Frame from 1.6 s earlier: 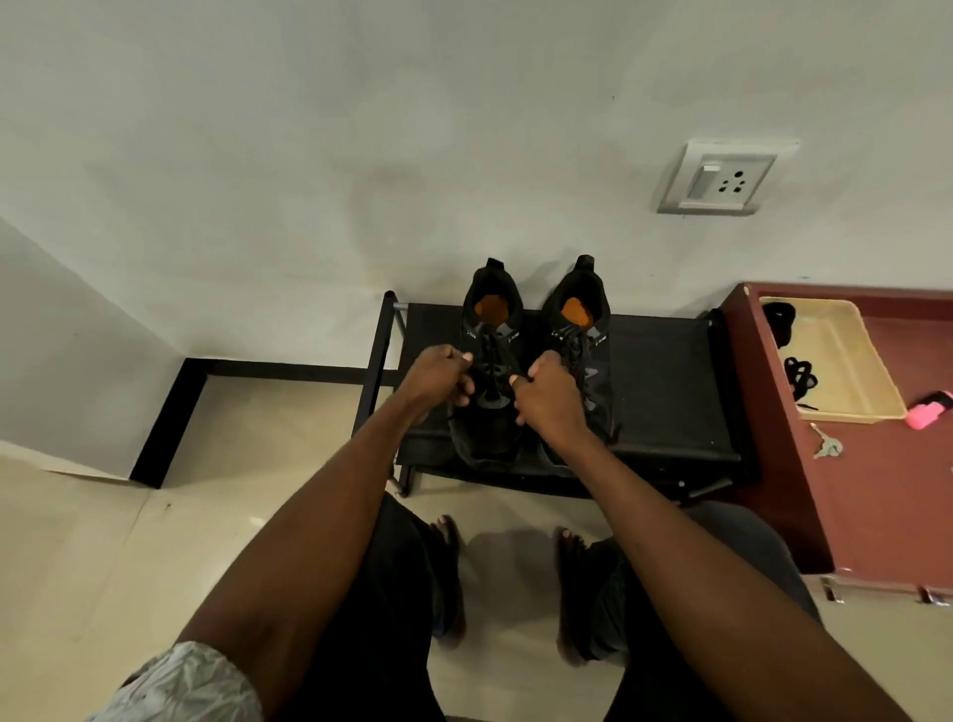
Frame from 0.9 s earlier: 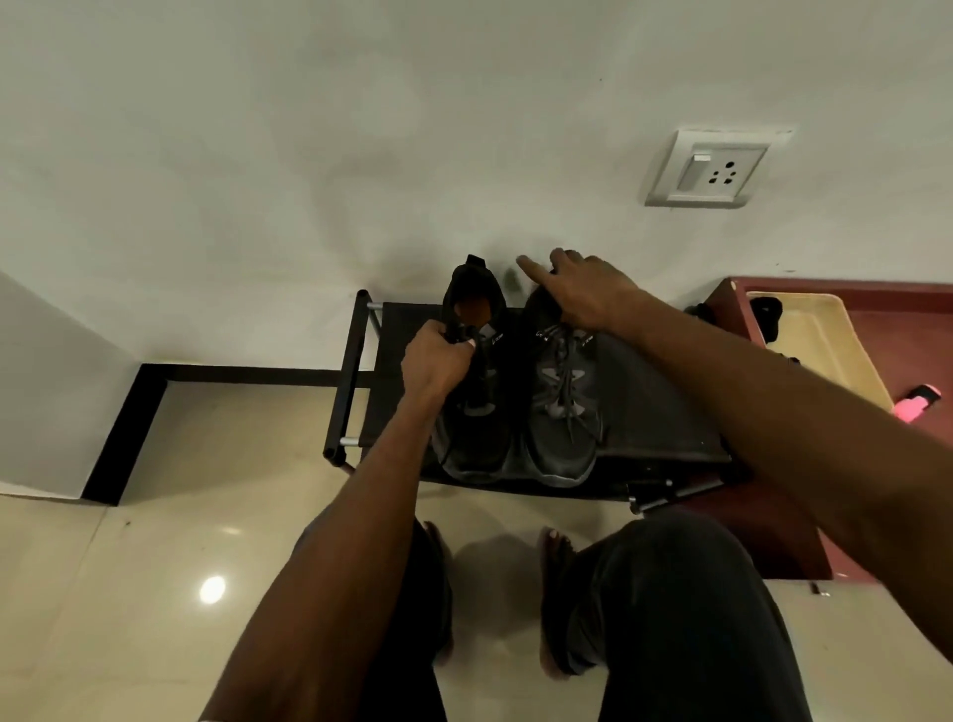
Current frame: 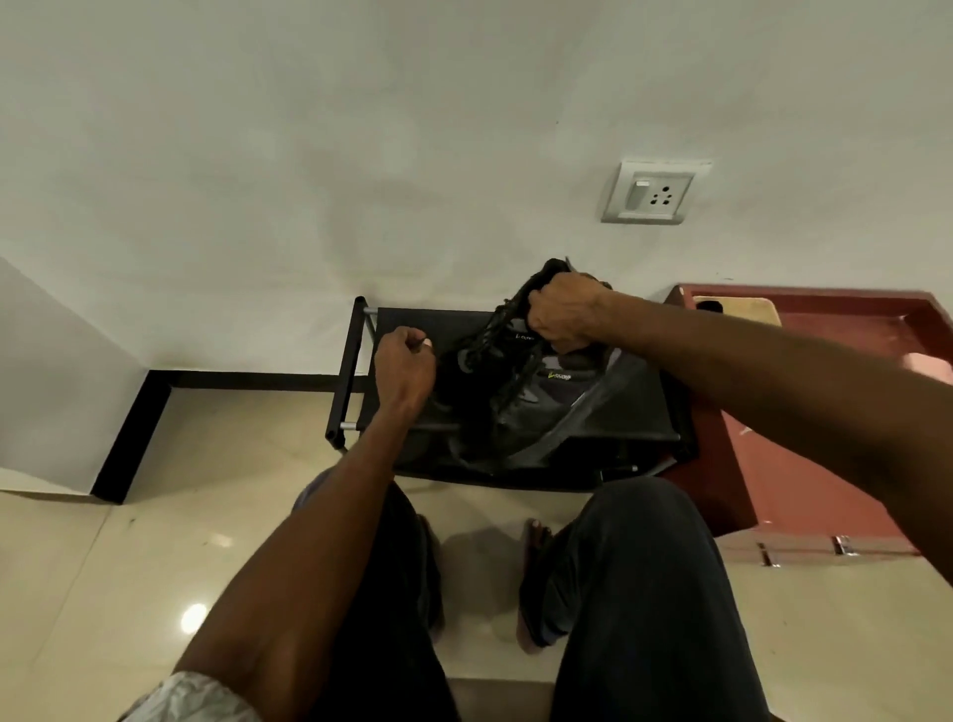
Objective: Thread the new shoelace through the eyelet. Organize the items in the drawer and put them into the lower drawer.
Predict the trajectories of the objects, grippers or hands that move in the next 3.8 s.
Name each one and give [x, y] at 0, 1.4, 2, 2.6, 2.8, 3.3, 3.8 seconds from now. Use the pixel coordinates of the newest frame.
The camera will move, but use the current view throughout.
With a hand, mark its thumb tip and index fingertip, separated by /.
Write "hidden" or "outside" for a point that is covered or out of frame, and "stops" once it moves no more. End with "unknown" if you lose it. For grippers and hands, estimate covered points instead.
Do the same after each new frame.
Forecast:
black sneaker with orange insole: [491, 354] [472, 357] [466, 368] stops
black sneaker with orange insole: [554, 390] [402, 365] [416, 389] [416, 389] hidden hidden hidden
reddish-brown drawer: [826, 539] [826, 539] [826, 539] [826, 539] [829, 540] [817, 537] [864, 591]
left hand: [424, 344]/[425, 338] [390, 361]/[396, 359] [666, 388]/[663, 391] [869, 510]/[868, 502] [856, 510]/[853, 500] [829, 526]/[838, 511] [833, 541]/[827, 522]
right hand: [549, 325]/[556, 319] [469, 376]/[470, 372] [731, 372]/[718, 363] [932, 586]/[933, 591] [848, 546]/[856, 544] [855, 547]/[854, 557] [895, 655]/[887, 668]

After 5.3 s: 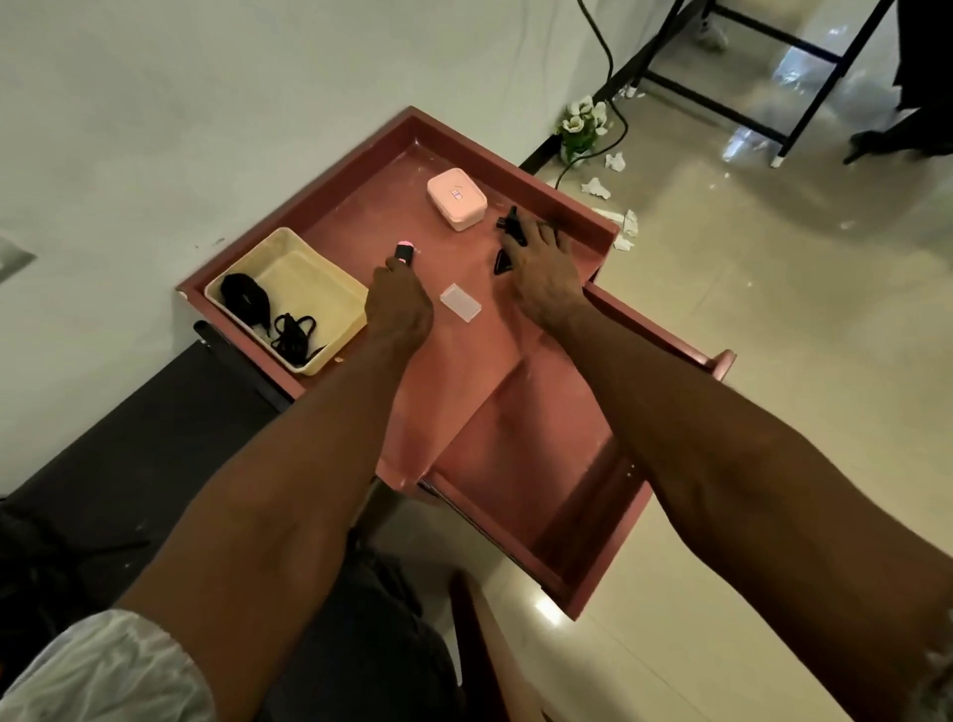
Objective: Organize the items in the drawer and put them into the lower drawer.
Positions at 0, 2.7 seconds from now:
pink highlighter: [402, 260] [516, 448]
left hand: [413, 286]/[395, 267] [378, 372]/[373, 368]
right hand: [514, 270]/[506, 229] [476, 323]/[464, 305]

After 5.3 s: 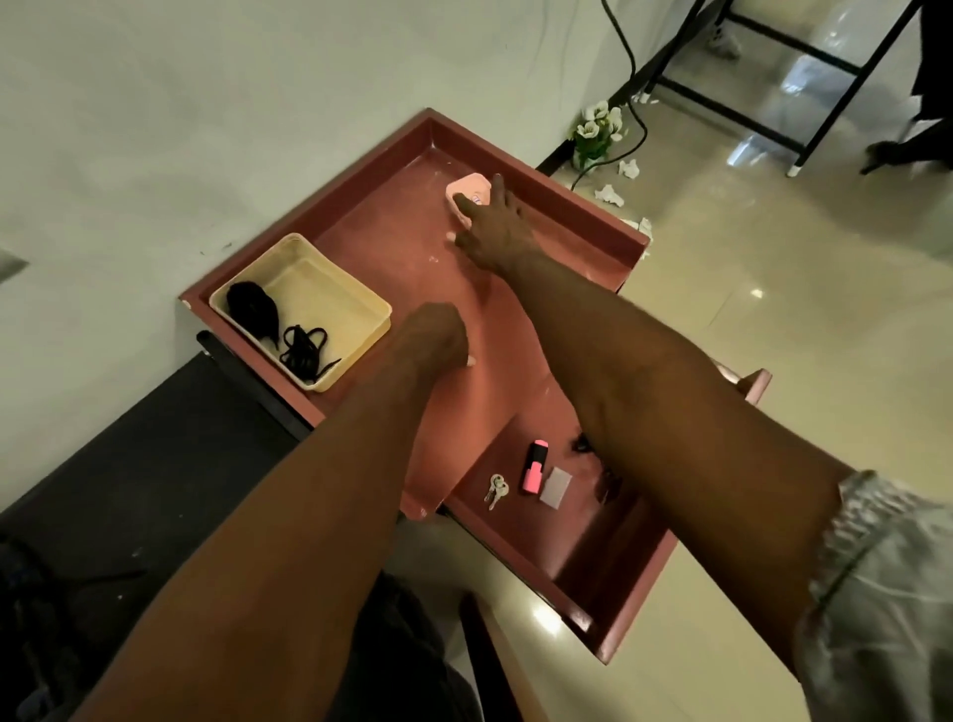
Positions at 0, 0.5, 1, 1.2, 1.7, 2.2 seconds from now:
reddish-brown drawer: [588, 499] [588, 499] [588, 499] [588, 499] [596, 472] [533, 422]
pink box: [469, 197] [525, 289] [587, 391] [586, 407] [586, 407] hidden

